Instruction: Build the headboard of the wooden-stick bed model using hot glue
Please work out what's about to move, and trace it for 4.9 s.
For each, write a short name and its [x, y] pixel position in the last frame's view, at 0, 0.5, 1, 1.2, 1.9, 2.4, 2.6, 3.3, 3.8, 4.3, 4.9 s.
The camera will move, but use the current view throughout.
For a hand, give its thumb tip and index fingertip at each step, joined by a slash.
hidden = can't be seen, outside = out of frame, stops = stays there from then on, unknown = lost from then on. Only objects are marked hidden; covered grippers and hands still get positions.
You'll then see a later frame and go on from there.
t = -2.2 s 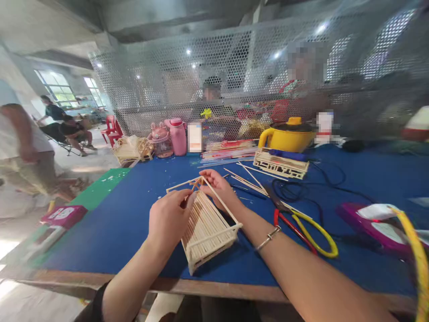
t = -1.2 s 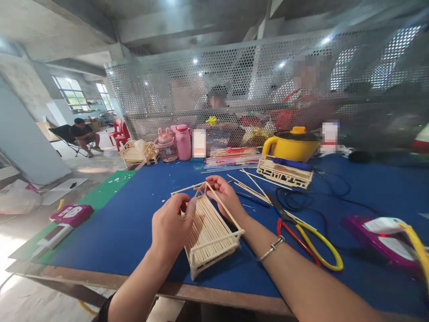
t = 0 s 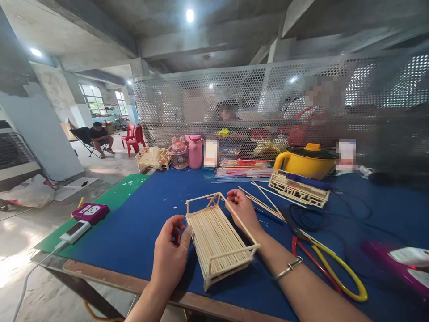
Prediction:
left hand: [190, 225]/[184, 218] [191, 227]/[187, 220] [188, 197]/[179, 186] [190, 169]/[196, 177] [189, 191]/[186, 188] [209, 205]/[204, 203] [202, 203]/[194, 190] [209, 206]/[207, 206] [209, 206]/[207, 207] [208, 205]/[207, 208] [207, 209]/[205, 210]
right hand: [225, 200]/[227, 196] [220, 202]/[227, 197] [222, 200]/[224, 197] [222, 205]/[222, 196] [218, 210]/[217, 198] stops

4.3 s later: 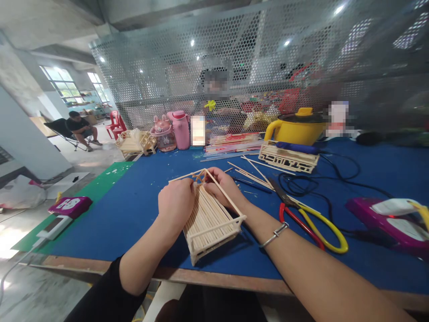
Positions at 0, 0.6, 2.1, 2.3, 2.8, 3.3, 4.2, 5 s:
wooden-stick bed model: [208, 217] [209, 218] [206, 216] [206, 215] [205, 216] [205, 216] [193, 215] [194, 192]
left hand: [194, 182]/[194, 186] [191, 186]/[192, 188] [171, 168]/[184, 169] [171, 167]/[183, 169] [173, 168]/[184, 169] [169, 166]/[185, 165] [167, 203]/[167, 202] [177, 207]/[178, 208]
right hand: [205, 185]/[204, 178] [206, 185]/[205, 177] [198, 190]/[200, 180] [203, 188]/[203, 177] [224, 173]/[221, 172] [203, 184]/[199, 179] [222, 194]/[227, 192] [235, 178]/[233, 180]

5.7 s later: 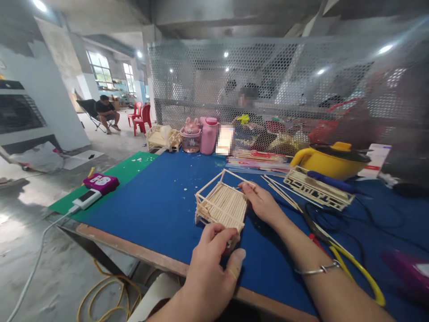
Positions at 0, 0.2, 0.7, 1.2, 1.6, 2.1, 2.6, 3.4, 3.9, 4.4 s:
wooden-stick bed model: [223, 206] [222, 204] [223, 202] [224, 203] [224, 203] [221, 202] [227, 207] [230, 207] [227, 207] [232, 206]
left hand: [237, 253]/[240, 234] [238, 257]/[240, 234] [203, 212]/[207, 188] [205, 207]/[209, 200] [206, 206]/[207, 203] [193, 216]/[188, 216] unknown
right hand: [242, 184]/[237, 190] [241, 183]/[236, 190] [249, 180]/[256, 169] [238, 186]/[245, 173] [238, 185]/[244, 173] [242, 184]/[248, 172] [247, 194]/[256, 212] [232, 267]/[228, 251] [233, 263]/[220, 241] [234, 264]/[221, 242]

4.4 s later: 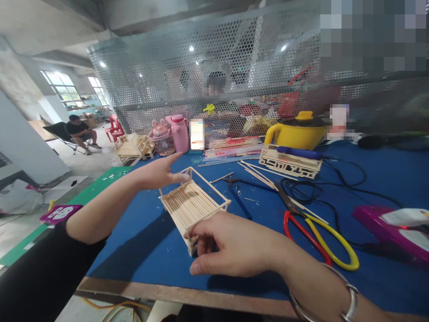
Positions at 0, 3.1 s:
wooden-stick bed model: [193, 207] [185, 194]
scissors with red and yellow handles: [309, 224] [313, 249]
left hand: [185, 172]/[182, 152] [167, 193]/[163, 208]
right hand: [192, 275]/[185, 250] [323, 254]/[303, 237]

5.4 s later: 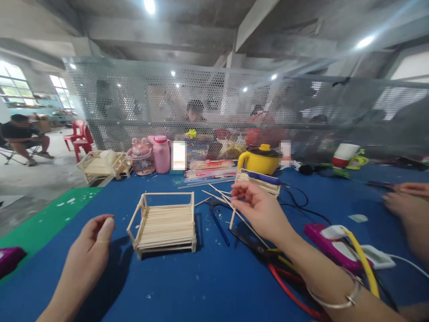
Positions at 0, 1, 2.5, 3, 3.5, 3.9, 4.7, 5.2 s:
blue-handled cutting pliers: [219, 216] [219, 216] hidden [266, 272] [247, 277] [245, 280] [246, 282] [246, 276]
short wooden stick: [233, 217] [207, 277] hidden [212, 254] [215, 260] [221, 270] [223, 275] [219, 271]
left hand: [117, 225]/[113, 222] [213, 280]/[213, 288] unknown
right hand: [233, 199]/[230, 189] [255, 246]/[256, 227] unknown

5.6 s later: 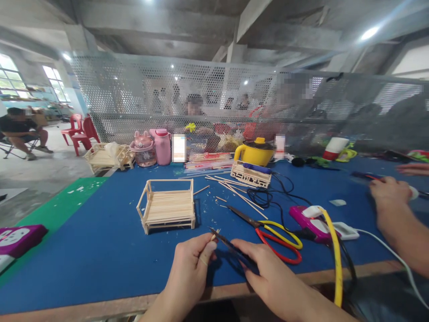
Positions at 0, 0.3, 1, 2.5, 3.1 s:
blue-handled cutting pliers: [234, 250] [237, 229] [265, 257] [221, 223] [221, 223]
short wooden stick: [213, 238] [211, 240] [203, 240] hidden [207, 228]
left hand: [215, 240]/[221, 256] [215, 238]/[220, 254] [205, 236]/[212, 247] [209, 241]/[213, 235] [191, 241]/[189, 238]
right hand: [244, 265]/[220, 247] [251, 247]/[236, 220] [322, 278]/[268, 234] [224, 235]/[226, 217] [224, 229]/[228, 213]

